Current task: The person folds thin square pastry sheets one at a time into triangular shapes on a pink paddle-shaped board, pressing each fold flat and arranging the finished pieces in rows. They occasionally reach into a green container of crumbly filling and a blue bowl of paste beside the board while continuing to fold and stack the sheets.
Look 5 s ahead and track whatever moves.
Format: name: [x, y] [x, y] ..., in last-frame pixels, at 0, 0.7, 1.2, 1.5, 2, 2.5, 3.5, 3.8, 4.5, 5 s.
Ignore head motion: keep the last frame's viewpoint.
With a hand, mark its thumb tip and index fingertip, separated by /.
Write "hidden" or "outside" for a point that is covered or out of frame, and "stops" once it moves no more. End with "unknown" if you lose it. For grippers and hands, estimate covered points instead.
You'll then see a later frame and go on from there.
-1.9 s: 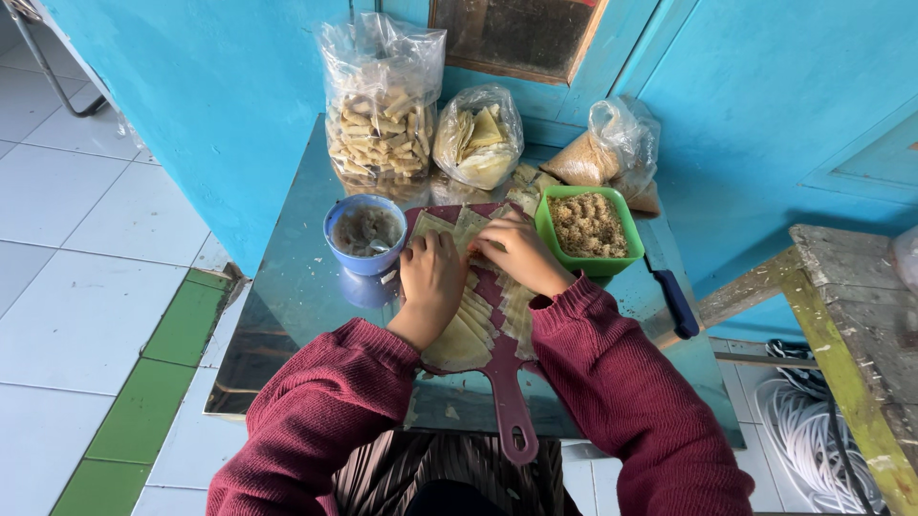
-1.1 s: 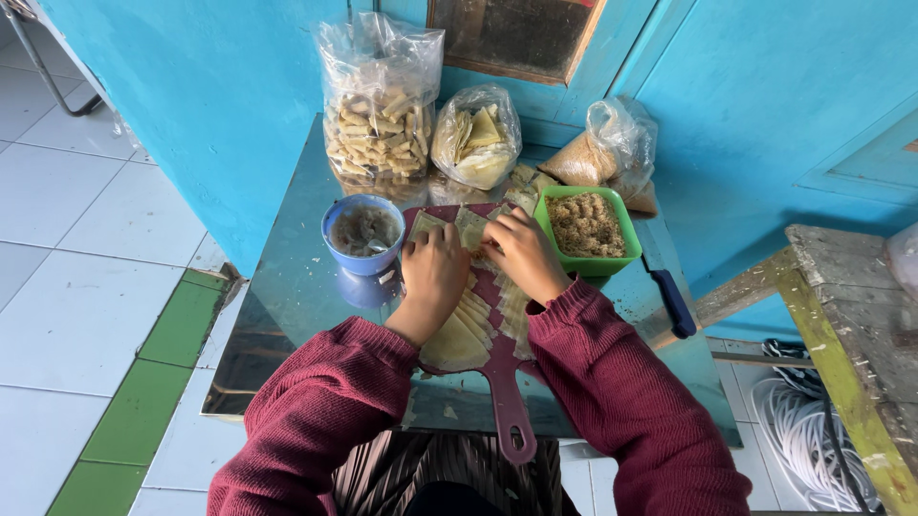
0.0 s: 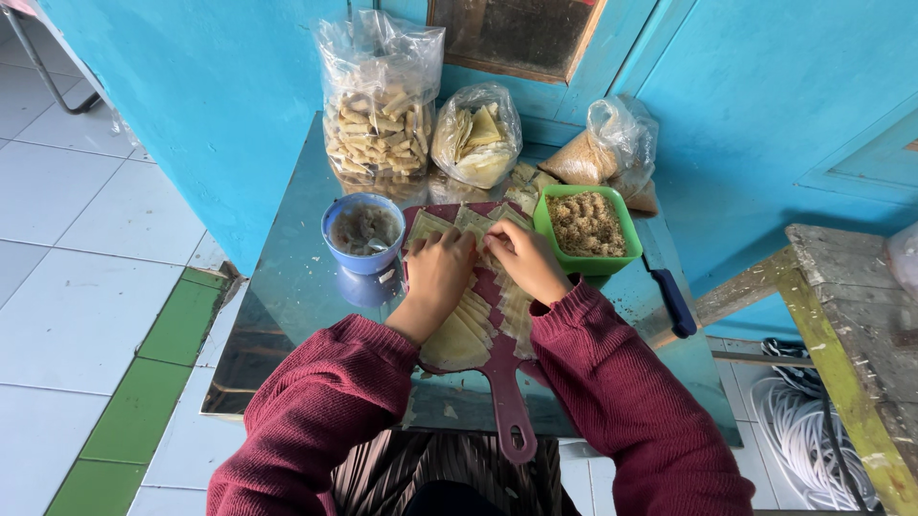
thin pastry wrapper: [472, 231] [473, 233] [473, 232] [472, 230] [470, 229] [471, 226] [469, 223] [468, 221] [468, 216] [562, 269]
left hand: [472, 251]/[465, 250] [470, 259]/[466, 254] [471, 256]/[469, 249] [466, 251]/[469, 241] [474, 242]/[467, 238] [469, 247]/[468, 241] [459, 241]/[469, 219] [463, 246]/[464, 230] [458, 250]/[459, 239] [469, 245]/[476, 228]
right hand: [487, 243]/[490, 235] [498, 262]/[483, 255] [496, 259]/[488, 253] [484, 270]/[486, 251] [475, 246]/[480, 236] [482, 250]/[482, 243] [480, 236]/[483, 234] [487, 233]/[478, 224] [474, 216]/[466, 208] [570, 277]/[569, 270]

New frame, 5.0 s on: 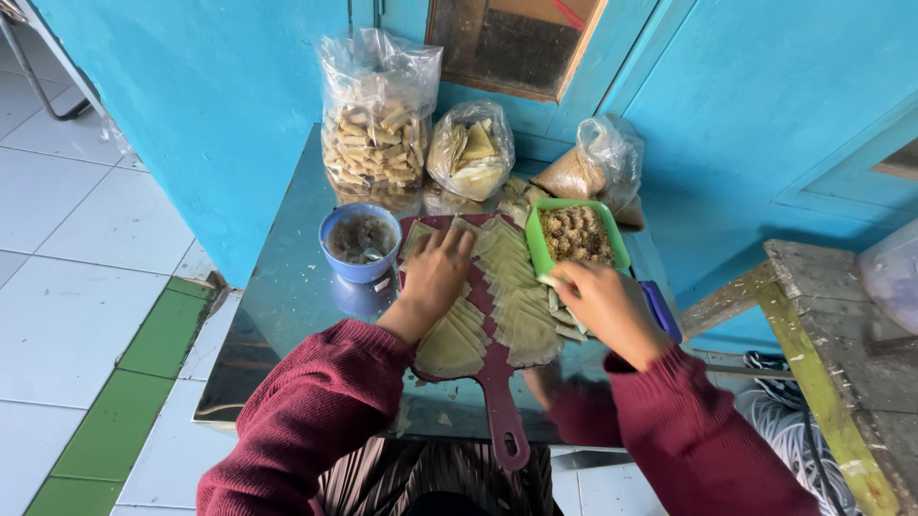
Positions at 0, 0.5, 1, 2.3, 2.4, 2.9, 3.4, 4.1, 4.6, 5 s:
thin pastry wrapper: [552, 281] [570, 302] [570, 302] hidden hidden hidden hidden hidden hidden hidden
thin pastry wrapper: [463, 229] [463, 229] [464, 240] [461, 253] [462, 252] [465, 250] stops
left hand: [461, 256]/[468, 240] [473, 244]/[473, 234] [471, 258]/[477, 252] [462, 269]/[438, 252] [465, 270]/[437, 249] [457, 266]/[436, 247] [459, 246]/[449, 247] [469, 259]/[459, 255] [465, 262]/[459, 249] [462, 267]/[463, 260]
right hand: [560, 288]/[559, 282] [589, 284]/[598, 291] [569, 240]/[569, 236] [471, 260]/[466, 253] [471, 256]/[467, 252] [479, 258]/[474, 253] [494, 259]/[497, 251] [484, 257]/[484, 245] [484, 266]/[473, 260] [488, 263]/[476, 263]

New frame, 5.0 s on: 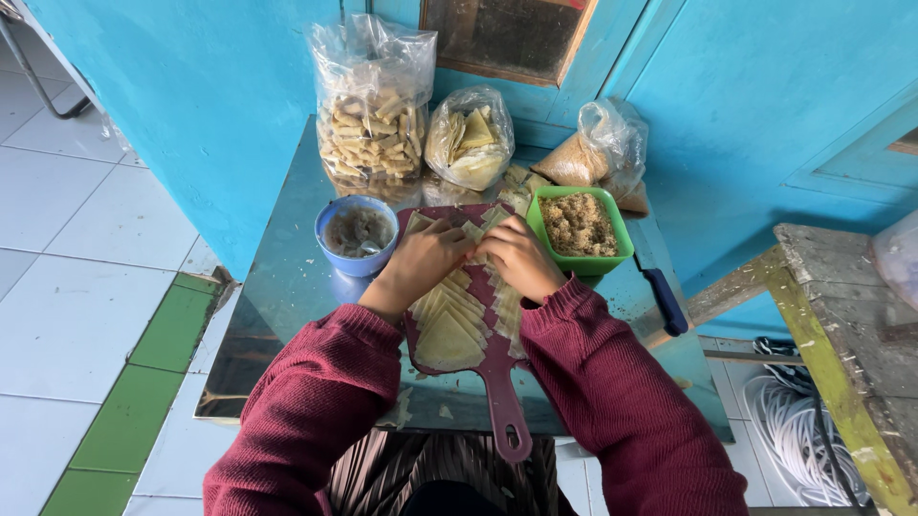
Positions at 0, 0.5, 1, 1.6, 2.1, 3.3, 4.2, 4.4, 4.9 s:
thin pastry wrapper: [472, 238] [471, 235] [473, 231] [473, 224] [471, 226] [469, 205] [595, 295] hidden hidden
left hand: [464, 258]/[465, 251] [476, 245]/[463, 235] [468, 241]/[475, 235] [470, 235]/[469, 231] [463, 235]/[465, 227] [450, 235]/[451, 197] [501, 305]/[520, 293] [517, 349]/[533, 330] [517, 351]/[526, 331]
right hand: [491, 253]/[478, 253] [476, 239]/[477, 235] [480, 248]/[481, 244] [479, 234]/[479, 227] [476, 237]/[481, 233] [473, 204]/[471, 197] [599, 248]/[598, 245] [566, 247]/[579, 249] [562, 306]/[554, 293]

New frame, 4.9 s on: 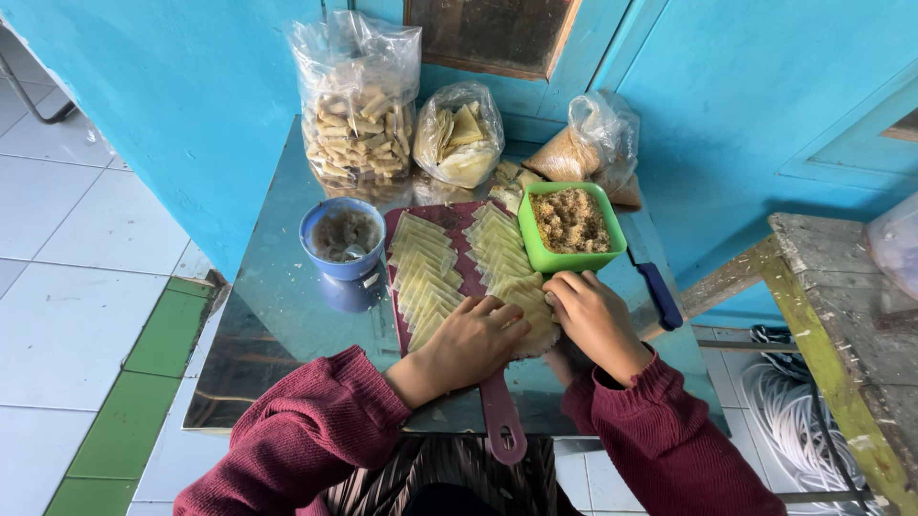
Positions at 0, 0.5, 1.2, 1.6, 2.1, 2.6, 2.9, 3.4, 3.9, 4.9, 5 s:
left hand: [513, 348]/[522, 328] [511, 339]/[513, 308] [502, 319]/[505, 304] [491, 318]/[494, 300] [484, 321]/[496, 304] [477, 315]/[491, 290] [492, 286]/[492, 276] [503, 291]/[494, 276] [490, 293]/[495, 281] [490, 308]/[492, 297] [489, 310]/[492, 299]
right hand: [557, 302]/[549, 289] [565, 260]/[573, 255] [536, 322]/[530, 304] [535, 313]/[526, 288] [529, 311]/[525, 293] [528, 308]/[525, 293] [526, 281]/[522, 272] [515, 286]/[514, 267] [538, 280]/[529, 266] [536, 300]/[535, 294] [536, 299]/[536, 294]

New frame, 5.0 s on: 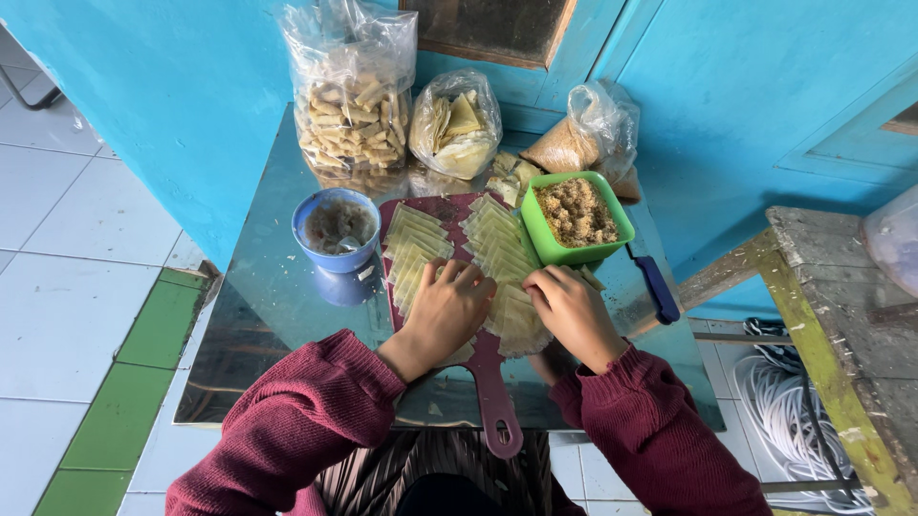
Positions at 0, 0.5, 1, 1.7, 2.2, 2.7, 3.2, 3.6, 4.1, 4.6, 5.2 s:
blue plastic bowl of paste: [336, 229] [336, 229] [336, 229] [336, 229] [336, 229] [336, 229] [349, 228] [362, 228] [371, 234] [390, 247] [403, 259]
small white plastic spoon: [349, 242] [349, 242] [349, 242] [349, 242] [349, 242] [359, 245] [369, 227] [379, 236] [392, 248] [404, 260] [417, 242]
left hand: [485, 303]/[488, 292] [484, 299]/[485, 290] [456, 288]/[472, 271] [400, 316]/[404, 276] [376, 300]/[379, 288] [376, 300]/[357, 307] [389, 267]/[311, 195] [394, 266]/[340, 192] [393, 277]/[344, 197] [394, 282]/[374, 211] [398, 301]/[392, 223]
right hand: [532, 292]/[532, 287] [510, 275]/[509, 266] [531, 271]/[517, 258] [471, 260]/[488, 220] [429, 254]/[423, 240] [374, 238]/[373, 231] [378, 222]/[370, 215] [408, 220]/[401, 222] [431, 229]/[426, 230] [417, 250]/[415, 249] [447, 244]/[446, 244]

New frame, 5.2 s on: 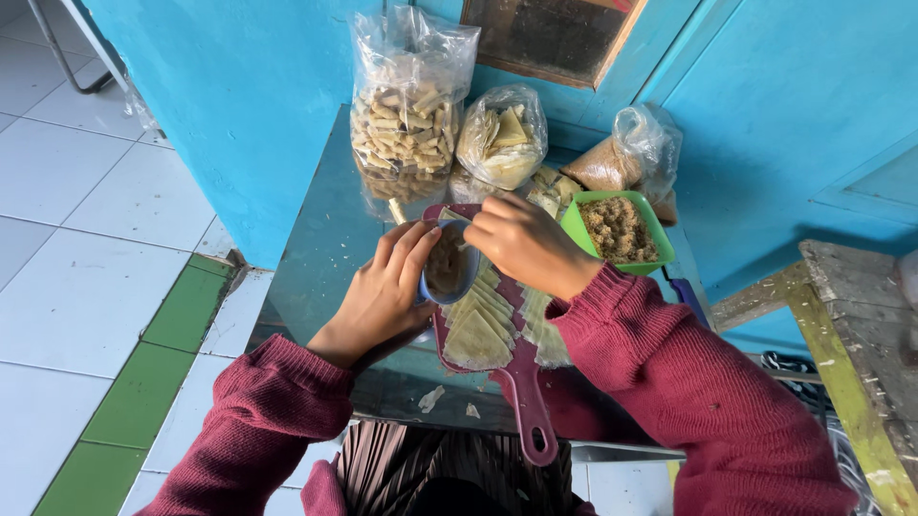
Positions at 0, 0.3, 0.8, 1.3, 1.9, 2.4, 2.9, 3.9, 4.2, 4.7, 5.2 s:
blue plastic bowl of paste: [446, 262] [439, 254] [438, 254] [437, 255] [398, 244] [385, 244] stops
small white plastic spoon: [460, 247] [448, 271] [447, 277] [446, 282] [488, 303] [498, 282] [501, 288] [480, 313] [479, 316] [484, 304] [489, 301]
left hand: [430, 303]/[436, 227] [426, 298]/[422, 219] [427, 278]/[450, 235] [421, 295]/[443, 236] [418, 280]/[359, 211] [415, 309]/[389, 266] [481, 370]/[478, 358] [476, 371]/[479, 350] stops
right hand: [484, 252]/[484, 251] [460, 268]/[462, 270] [461, 265]/[461, 264] [460, 274]/[454, 279] [504, 299]/[501, 299] [516, 285]/[513, 285] [520, 291]/[516, 294] [499, 315]/[499, 310] [501, 325]/[500, 319] [511, 312]/[503, 307] [504, 306]/[504, 296]

